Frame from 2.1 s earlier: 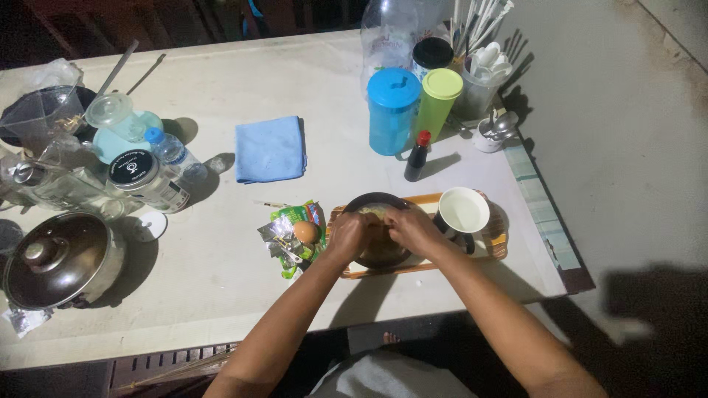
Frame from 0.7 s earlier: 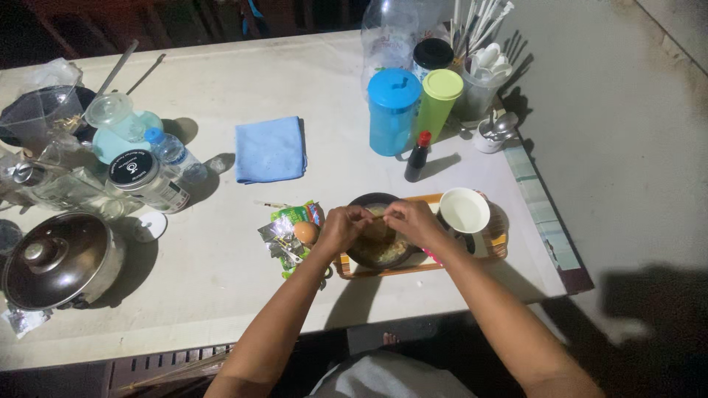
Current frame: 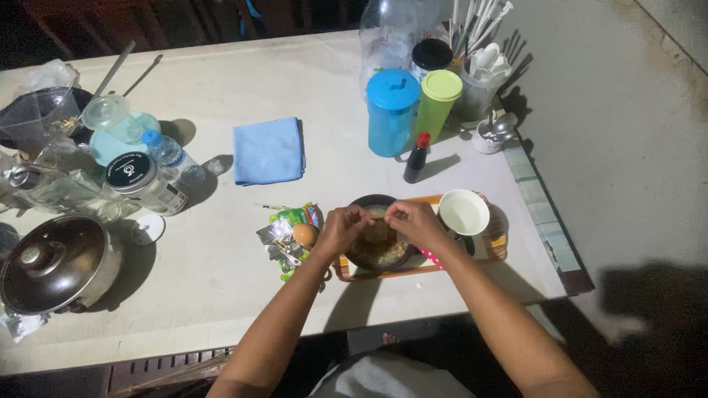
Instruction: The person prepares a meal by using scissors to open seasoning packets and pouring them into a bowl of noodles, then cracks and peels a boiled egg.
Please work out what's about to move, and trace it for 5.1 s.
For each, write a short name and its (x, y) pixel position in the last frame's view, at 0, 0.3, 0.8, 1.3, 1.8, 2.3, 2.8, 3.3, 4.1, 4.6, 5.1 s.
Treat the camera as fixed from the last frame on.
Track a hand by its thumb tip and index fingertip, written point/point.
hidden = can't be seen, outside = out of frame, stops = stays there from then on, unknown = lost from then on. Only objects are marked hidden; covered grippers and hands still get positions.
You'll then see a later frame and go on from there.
clear seasoning sachet with brown contents: (377, 220) (379, 218) (378, 214) (378, 219) (378, 215) (392, 207) (391, 211) (391, 212) (386, 204) (367, 197) (347, 199)
scissors with black and green handles: (303, 263) (303, 263) (303, 263) (303, 263) (303, 263) (303, 263) (303, 263) (303, 263) (329, 269) (346, 273) (381, 268)
left hand: (369, 219)/(370, 219) (367, 221)/(369, 215) (370, 220)/(369, 217) (377, 218)/(376, 216) (373, 219)/(373, 212) (368, 209)/(370, 207) (367, 212)/(366, 214) (365, 215)/(365, 210) (363, 212)/(365, 201) (352, 209)/(350, 203) (350, 216)/(345, 211)
right hand: (387, 221)/(389, 218) (390, 218)/(391, 216) (387, 213)/(390, 210) (387, 213)/(388, 210) (391, 208)/(391, 202) (348, 277)/(353, 270) (317, 298)/(315, 285) (310, 287)/(308, 271) (311, 278)/(319, 269) (351, 294)/(354, 284) (378, 282)/(381, 274)

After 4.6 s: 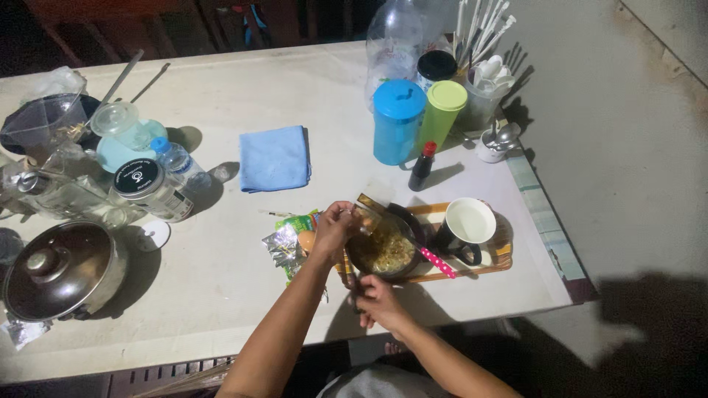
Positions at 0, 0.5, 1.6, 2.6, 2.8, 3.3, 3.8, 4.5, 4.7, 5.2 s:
clear seasoning sachet with brown contents: (372, 202) (352, 204) (367, 256) (378, 232) (384, 230) (381, 226) (363, 222) (306, 224) (292, 226) (279, 232)
scissors with black and green handles: (352, 279) (387, 274) (392, 235) (427, 225) (421, 228) (415, 240) (399, 276) (344, 267) (335, 267) (315, 261)
left hand: (356, 215)/(354, 208) (354, 221)/(349, 216) (364, 250)/(361, 225) (380, 232)/(384, 227) (383, 245)/(386, 232) (386, 238)/(386, 240) (372, 229)/(372, 225) (318, 235)/(317, 230) (305, 236)/(305, 232) (290, 240)/(292, 237)
right hand: (355, 300)/(358, 289) (383, 288)/(385, 280) (394, 256)/(386, 231) (414, 235)/(415, 232) (403, 237)/(415, 229) (402, 245)/(415, 232) (396, 297)/(399, 285) (341, 287)/(345, 277) (330, 287)/(334, 278) (312, 282)/(315, 275)

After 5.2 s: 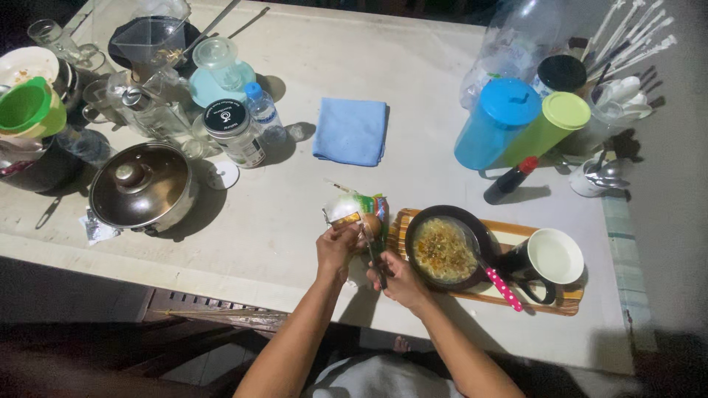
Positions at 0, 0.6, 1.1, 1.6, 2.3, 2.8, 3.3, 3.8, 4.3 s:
clear seasoning sachet with brown contents: (344, 214) (343, 216) (344, 217) (322, 205) (367, 200) (445, 233) (463, 224) stops
scissors with black and green handles: (374, 254) (369, 251) (369, 247) (364, 259) (365, 267) stops
left hand: (353, 226)/(355, 223) (352, 226)/(355, 223) (352, 228)/(355, 225) (335, 215)/(336, 211) (371, 212)/(373, 205) (436, 239)/(443, 216) (449, 236)/(455, 217) (447, 235)/(453, 225) (446, 234)/(451, 214)
right hand: (367, 275)/(370, 268) (364, 268)/(365, 262) (369, 267)/(366, 259) (361, 276)/(378, 268) (389, 252)/(390, 249) (461, 235)/(480, 183) (469, 245)/(488, 188) (477, 240)/(485, 193) (474, 241)/(482, 198)

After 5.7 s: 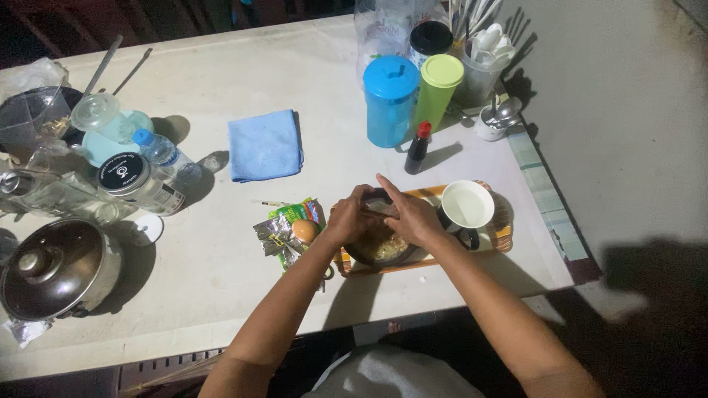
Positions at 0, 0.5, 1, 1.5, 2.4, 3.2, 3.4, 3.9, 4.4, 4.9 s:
clear seasoning sachet with brown contents: (379, 210) (373, 206) (355, 204) (349, 202) (357, 194) (362, 199) (364, 199) (352, 197) (274, 208) (267, 238)
spoon with pink polka-dot handle: hidden hidden hidden (419, 229) (425, 245) (430, 243) (428, 248) (436, 249) (419, 234) (415, 231)
left hand: (371, 219)/(369, 188) (372, 222)/(371, 210) (359, 217)/(360, 213) (351, 213)/(353, 208) (363, 205)/(365, 203) (365, 212)/(366, 211) (366, 212)/(366, 211) (355, 212)/(357, 207) (287, 222)/(287, 214) (267, 249)/(270, 239)
right hand: (386, 223)/(380, 172) (381, 217)/(378, 167) (399, 230)/(401, 192) (437, 246)/(430, 226) (422, 251)/(424, 230) (428, 248)/(432, 224) (426, 251)/(428, 228) (435, 253)/(438, 230) (430, 235)/(427, 228) (418, 233)/(417, 218)

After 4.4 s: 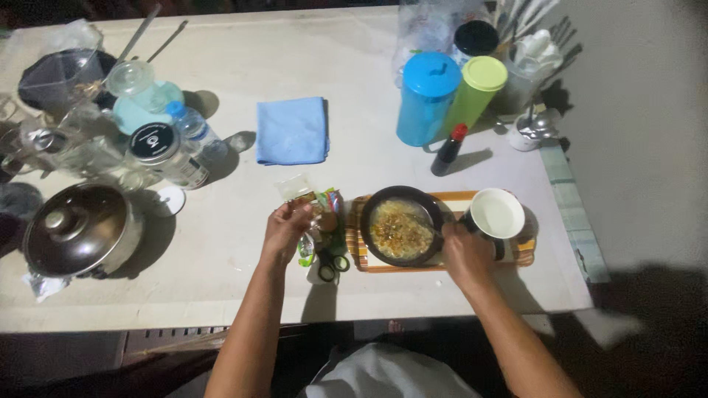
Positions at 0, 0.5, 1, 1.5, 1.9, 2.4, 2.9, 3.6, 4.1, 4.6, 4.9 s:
clear seasoning sachet with brown contents: (298, 193) (280, 221) (291, 217) (278, 211) (276, 205) (290, 209) stops
scissors with black and green handles: (329, 258) (329, 258) (329, 258) (329, 258) (329, 258) (329, 258) (329, 266) (330, 253) (297, 258) (270, 251) (276, 256)
brown boiled egg: (326, 221) (326, 221) (326, 221) (320, 214) (320, 209) (331, 212) (340, 256) (350, 276) (341, 271) (326, 282) (318, 279)
left hand: (309, 208)/(310, 201) (285, 232)/(289, 223) (302, 231)/(292, 224) (301, 228)/(277, 217) (294, 238)/(278, 227) (304, 231)/(299, 220) (313, 266)/(308, 254) (329, 256)/(310, 245) (289, 256)/(287, 261) (261, 249)/(260, 255) (267, 255)/(257, 254)
right hand: (454, 238)/(451, 230) (440, 234)/(441, 218) (371, 271)/(371, 262) (325, 237)/(325, 222) (328, 217)/(322, 199) (332, 228)/(337, 201) (341, 271)/(344, 239) (349, 290)/(354, 259) (341, 286)/(347, 256) (328, 298)/(325, 269) (322, 299)/(322, 270)

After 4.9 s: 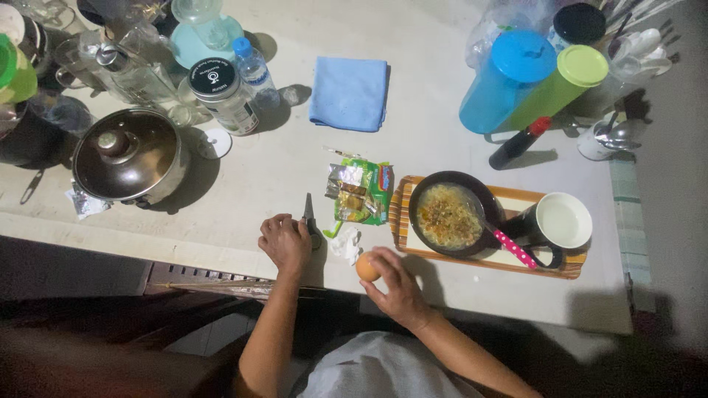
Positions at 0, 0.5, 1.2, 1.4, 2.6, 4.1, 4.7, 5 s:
brown boiled egg: (368, 266) (366, 272) (364, 201) (366, 194) (363, 187) (356, 189) stops
left hand: (302, 223)/(291, 220) (309, 227)/(300, 221) (369, 217)/(362, 187) (368, 208)/(364, 179) (367, 201)/(361, 170) (367, 197)/(353, 176) (362, 201)/(349, 177) (363, 203)/(349, 179)
right hand: (362, 283)/(369, 255) (362, 283)/(371, 256) (363, 217)/(371, 186) (362, 207)/(366, 177) (360, 197)/(365, 174) (360, 189)/(362, 171) (364, 186)/(362, 175) (365, 188)/(363, 178)

